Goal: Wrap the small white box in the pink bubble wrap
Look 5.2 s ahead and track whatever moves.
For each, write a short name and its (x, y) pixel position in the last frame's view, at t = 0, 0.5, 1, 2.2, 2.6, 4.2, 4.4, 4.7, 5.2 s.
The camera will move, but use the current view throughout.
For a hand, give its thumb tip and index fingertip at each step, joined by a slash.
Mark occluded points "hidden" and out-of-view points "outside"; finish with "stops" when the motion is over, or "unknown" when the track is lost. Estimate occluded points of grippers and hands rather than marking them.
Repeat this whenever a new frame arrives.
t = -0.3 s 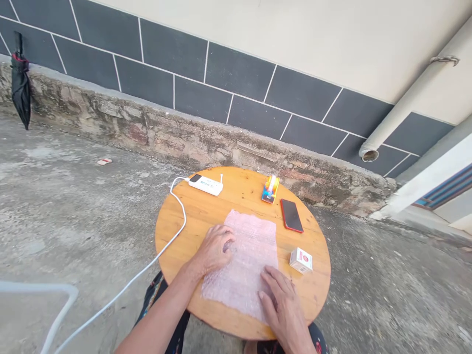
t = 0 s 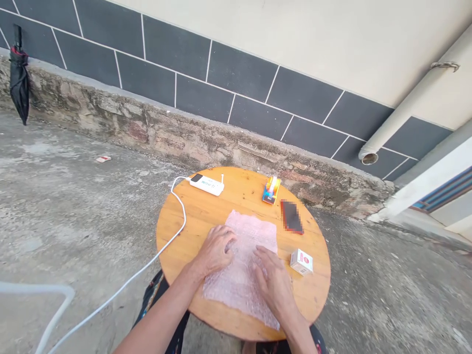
small white box with red logo: (302, 262) (302, 262) (302, 262) (302, 262) (302, 262) (302, 262) (302, 262) (303, 263) (248, 257)
left hand: (226, 252)/(238, 245) (226, 250)/(237, 243) (225, 250)/(238, 241) (222, 285)/(238, 270) (222, 286)/(238, 272) outside unknown
right hand: (260, 266)/(252, 253) (259, 267)/(255, 254) (265, 293)/(261, 275) (243, 292)/(237, 273) (249, 269)/(243, 268) (311, 332)/(301, 319) (314, 277)/(318, 257) (302, 270)/(304, 252) (252, 267)/(249, 245)

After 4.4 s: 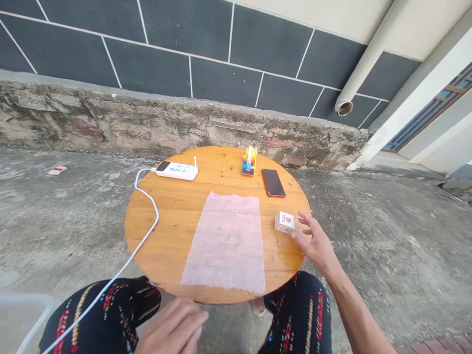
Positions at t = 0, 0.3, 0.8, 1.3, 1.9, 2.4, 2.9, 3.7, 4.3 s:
small white box with red logo: (285, 222) (284, 223) (228, 232) stops
pink bubble wrap sheet: (229, 241) (229, 241) (229, 241) (229, 241) (229, 241) (229, 241) (228, 240) (230, 232) (232, 222)
right hand: (294, 233)/(297, 214) (283, 230)/(284, 213) (234, 240)/(228, 221) (233, 241)/(227, 222) (241, 255)/(236, 239) (243, 281)/(236, 285) (245, 245)/(242, 233) (236, 237)/(230, 220) (253, 231)/(252, 219)

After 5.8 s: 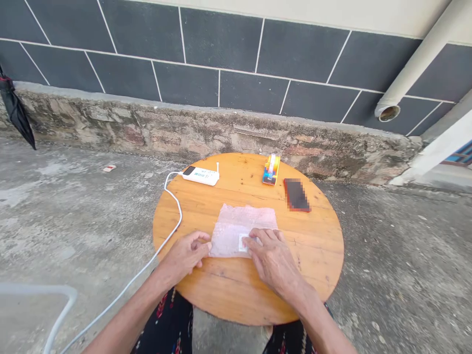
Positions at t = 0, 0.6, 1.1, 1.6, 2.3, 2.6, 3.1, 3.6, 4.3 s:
pink bubble wrap sheet: (243, 232) (245, 231) (245, 231) (244, 232) (245, 230) (246, 229) (249, 229) (252, 228) (254, 229)
left hand: (214, 243)/(212, 241) (225, 241)/(217, 251) (230, 241)/(221, 237) (231, 240)/(229, 242) (226, 239)/(226, 241) (232, 235)/(232, 238) (234, 237)/(232, 241) (233, 251)/(242, 242) (238, 255)/(251, 251)
right hand: (253, 249)/(244, 243) (253, 247)/(245, 245) (251, 247)/(246, 247) (249, 247)/(247, 248) (244, 250)/(243, 248) (244, 251)/(242, 249) (244, 250)/(241, 249) (248, 251)/(243, 233) (249, 252)/(244, 227)

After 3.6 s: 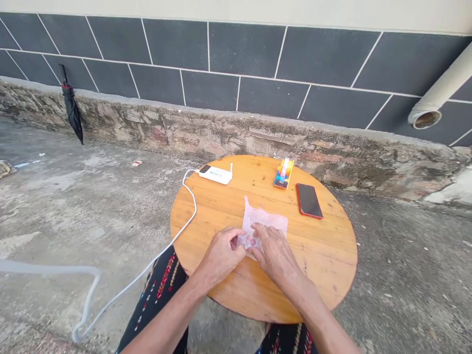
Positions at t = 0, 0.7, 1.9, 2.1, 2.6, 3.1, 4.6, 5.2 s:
pink bubble wrap sheet: (260, 226) (262, 228) (263, 236) (262, 236) (260, 232) (258, 229) stops
left hand: (241, 246)/(250, 238) (245, 249)/(258, 247) (238, 254)/(257, 253) (237, 254)/(256, 255) (240, 252)/(255, 258) (241, 252)/(254, 258) (242, 251)/(254, 258) (242, 250)/(251, 260)
right hand: (254, 248)/(251, 230) (256, 249)/(253, 224) (272, 250)/(273, 258) (271, 251)/(274, 259) (269, 248)/(271, 257) (259, 248)/(258, 247) (264, 251)/(264, 249) (259, 252)/(251, 246)

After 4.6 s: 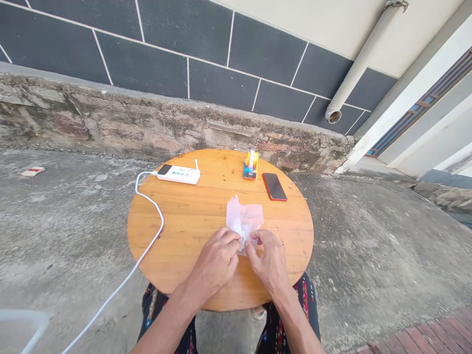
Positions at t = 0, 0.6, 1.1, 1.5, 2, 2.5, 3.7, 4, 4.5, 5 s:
right hand: (251, 243)/(251, 241) (247, 246)/(238, 242) (251, 251)/(248, 234) (252, 257)/(245, 234) (256, 245)/(249, 229) (255, 221)/(247, 225) (252, 213)/(243, 212) (251, 210)/(246, 213) (241, 211)/(237, 213) (245, 214)/(239, 208)

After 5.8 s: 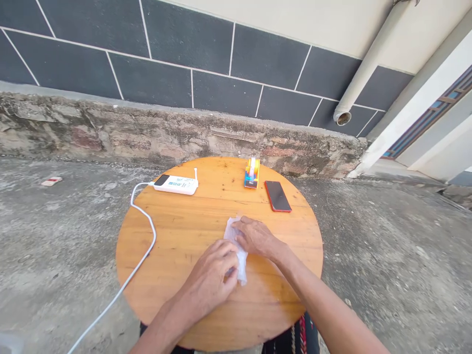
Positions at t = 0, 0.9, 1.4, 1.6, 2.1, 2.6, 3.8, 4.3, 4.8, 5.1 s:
small white box with red logo: hidden hidden hidden hidden (233, 289) (233, 281) (232, 257) (232, 264) (230, 272) (229, 271)
pink bubble wrap sheet: (237, 249) (238, 245) (237, 252) (236, 265) (231, 272) (232, 269) (231, 260) (232, 266) (230, 274) (229, 273)
left hand: (230, 268)/(235, 277) (230, 267)/(235, 274) (231, 276)/(236, 284) (229, 304)/(242, 300) (226, 304)/(247, 279) (227, 289)/(240, 274) (225, 259)/(229, 243) (225, 258)/(228, 259) (221, 270)/(227, 259) (221, 271)/(226, 258)
right hand: (240, 237)/(232, 229) (241, 283)/(232, 260) (244, 284)/(232, 270) (246, 296)/(232, 282) (241, 294)/(235, 280) (237, 297)/(231, 266) (232, 268)/(235, 260) (232, 265)/(233, 264) (230, 271)/(225, 269) (229, 273)/(225, 259)

